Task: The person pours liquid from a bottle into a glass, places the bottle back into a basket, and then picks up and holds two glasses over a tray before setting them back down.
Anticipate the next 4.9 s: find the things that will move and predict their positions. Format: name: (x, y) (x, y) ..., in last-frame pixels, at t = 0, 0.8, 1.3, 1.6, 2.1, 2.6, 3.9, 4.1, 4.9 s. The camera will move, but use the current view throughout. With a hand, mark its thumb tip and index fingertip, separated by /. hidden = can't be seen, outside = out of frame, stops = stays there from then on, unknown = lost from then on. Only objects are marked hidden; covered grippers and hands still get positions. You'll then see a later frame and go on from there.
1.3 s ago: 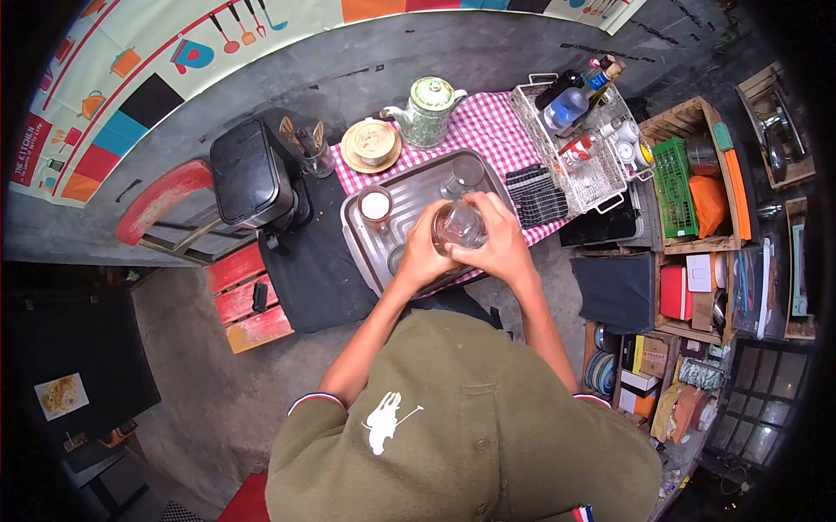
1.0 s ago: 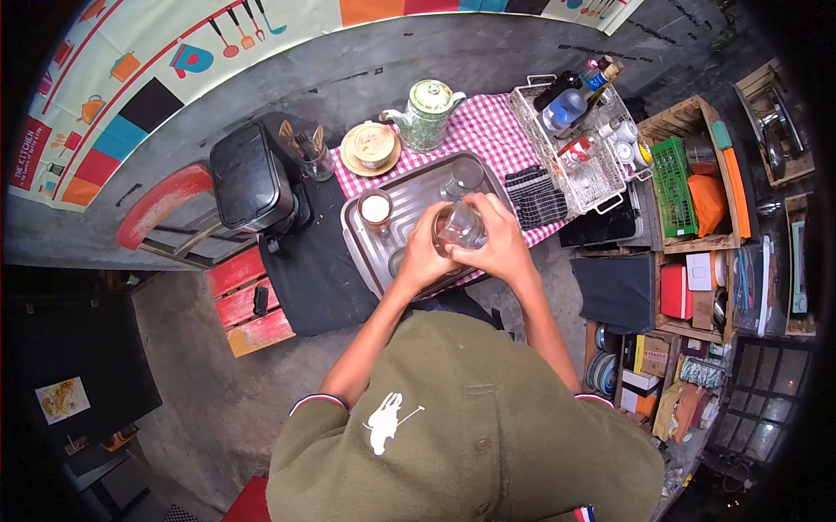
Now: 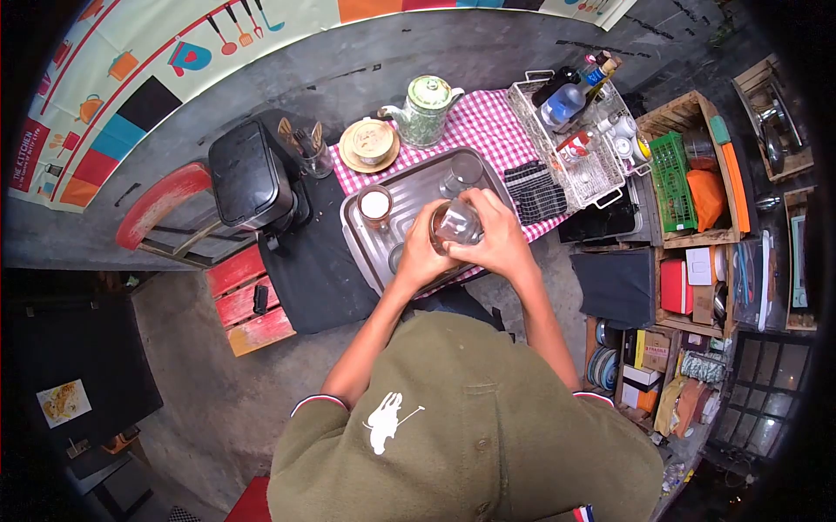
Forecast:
small clear glass: (461, 223) (454, 221) (453, 222) (457, 222) (466, 221) (464, 227) (526, 219) (527, 218) (518, 219)
stemmed glass with amber drink: (441, 227) (438, 226) (436, 227) (439, 228) (443, 228) (443, 229) (427, 185) (427, 180) (421, 188)
left hand: (469, 251)/(448, 205) (464, 250)/(444, 204) (459, 252)/(439, 205) (458, 255)/(442, 205) (459, 253)/(444, 203) (462, 256)/(443, 203) (449, 207)/(421, 163) (449, 197)/(420, 159) (434, 201)/(412, 168)
right hand: (452, 246)/(465, 202) (447, 243)/(466, 206) (444, 244)/(467, 209) (446, 241)/(473, 208) (459, 244)/(471, 196) (462, 253)/(468, 203) (507, 233)/(531, 199) (509, 234)/(532, 201) (503, 232)/(522, 203)

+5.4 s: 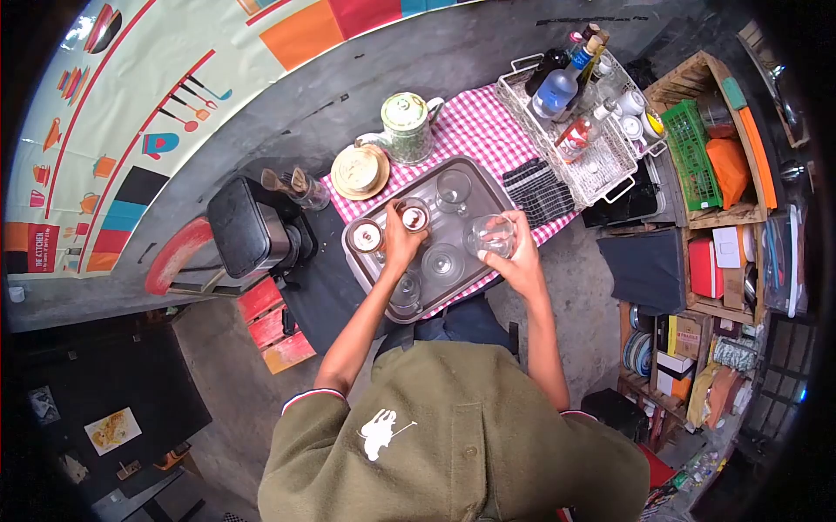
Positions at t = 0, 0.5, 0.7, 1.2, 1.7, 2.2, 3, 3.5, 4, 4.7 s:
small clear glass: (495, 236) (496, 235) (503, 235) (506, 238) (511, 244) (512, 249) (575, 208) (557, 165) (569, 140) (575, 140)
left hand: (428, 228)/(398, 201) (429, 225)/(399, 196) (430, 224)/(399, 196) (429, 226)/(398, 197) (439, 244)/(397, 200) (516, 275)/(500, 222) (588, 223)/(565, 189) (568, 183)/(554, 146) (580, 157)/(565, 124) (588, 154)/(569, 125)
right hand: (479, 254)/(498, 218) (480, 252)/(499, 216) (487, 250)/(505, 216) (489, 254)/(508, 219) (493, 262)/(515, 225) (499, 268)/(513, 225) (584, 230)/(583, 189) (607, 153)/(612, 136) (580, 122)/(581, 113) (582, 124)/(582, 118)

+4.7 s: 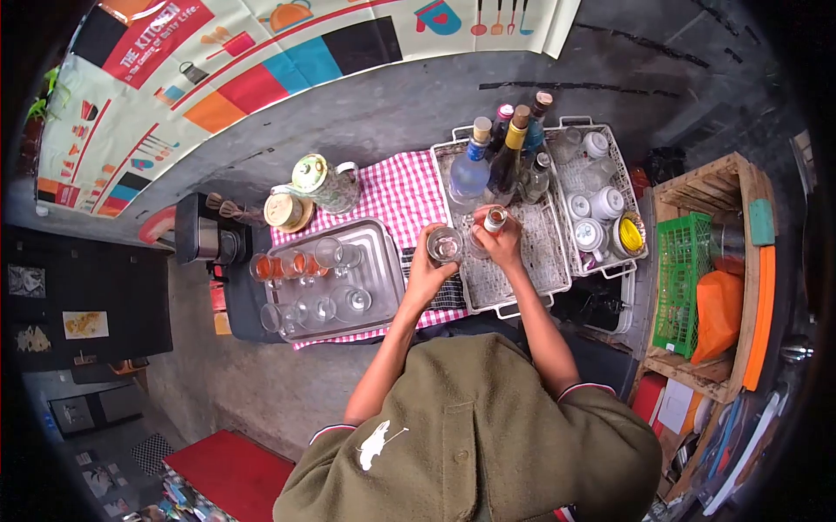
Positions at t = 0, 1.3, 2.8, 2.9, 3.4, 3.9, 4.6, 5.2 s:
small clear glass: (445, 245) (460, 252) (474, 264) stops
clear bottle with red and white label: (487, 231) (525, 272) (521, 310) stops
left hand: (456, 265)/(445, 227) (479, 271)/(463, 231) (478, 284)/(476, 242) stops
right hand: (476, 226)/(479, 218) (500, 259)/(510, 255) (484, 305)/(505, 301) stops

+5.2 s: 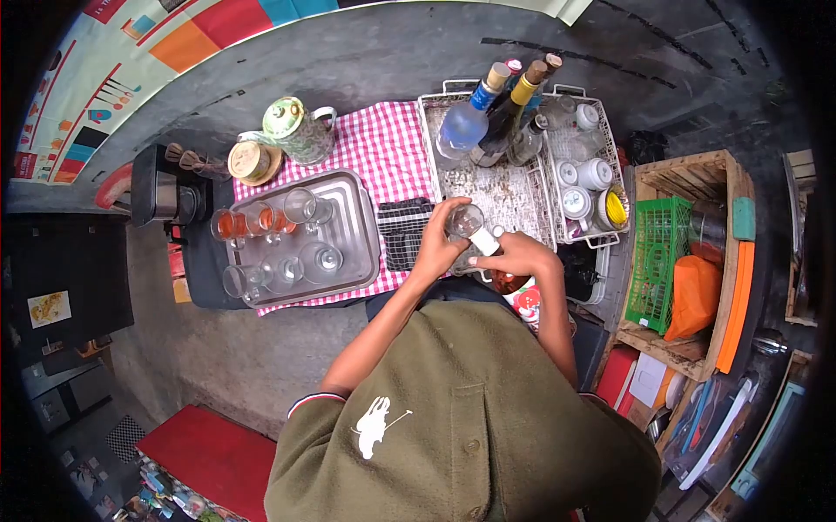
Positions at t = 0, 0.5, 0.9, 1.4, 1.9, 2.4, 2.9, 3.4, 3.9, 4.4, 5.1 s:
clear bottle with red and white label: (511, 279) (510, 278) (510, 278) (510, 278) (510, 279) (510, 281) (510, 279) (510, 280) (510, 279) (512, 278) (539, 257)
left hand: (462, 242)/(467, 201) (460, 241)/(466, 200) (460, 239)/(466, 200) (461, 239)/(467, 200) (462, 240)/(468, 201) (461, 242)/(468, 202) (460, 241)/(467, 201) (462, 241)/(468, 202) (463, 240)/(468, 201) (467, 239)/(469, 199) (485, 230)/(478, 183)
right hand: (472, 265)/(494, 261) (470, 262)/(494, 258) (471, 261)/(492, 257) (471, 261)/(492, 257) (471, 262)/(493, 259) (470, 263)/(493, 261) (469, 263)/(492, 260) (470, 262)/(492, 262) (470, 262)/(491, 260) (471, 261)/(492, 260) (522, 217)/(529, 223)

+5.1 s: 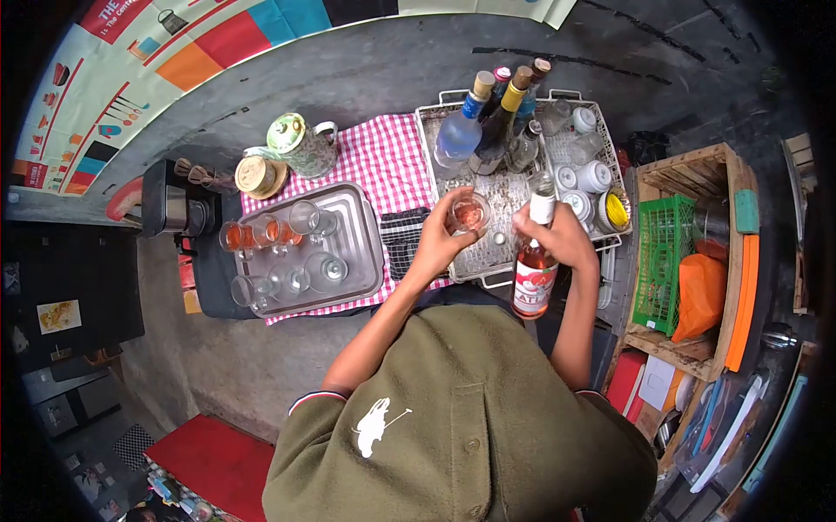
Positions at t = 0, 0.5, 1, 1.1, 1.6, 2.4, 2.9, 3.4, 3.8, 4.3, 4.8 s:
small clear glass: (468, 214) (454, 206) (435, 211) (432, 211) (432, 212) (427, 218) (404, 221) (346, 246) (324, 270) (331, 297) (328, 327)
clear bottle with red and white label: (536, 261) (522, 206) (482, 192) (477, 193) stops
left hand: (480, 235)/(472, 190) (470, 227)/(454, 182) (453, 230)/(435, 189) (451, 230)/(431, 187) (452, 230)/(431, 187) (444, 235)/(425, 193) (425, 242)/(404, 196) (357, 273)/(344, 221) (327, 296)/(323, 245) (332, 326)/(326, 265) (294, 341)/(298, 314)
right hand: (514, 221)/(522, 227) (518, 169)/(523, 173) (475, 170)/(481, 168) (470, 173)/(475, 169) (458, 185)/(465, 178) (502, 210)/(517, 183) (470, 229)/(457, 211) (354, 275)/(365, 224) (323, 289)/(338, 251) (327, 310)/(344, 280) (312, 338)/(336, 311)

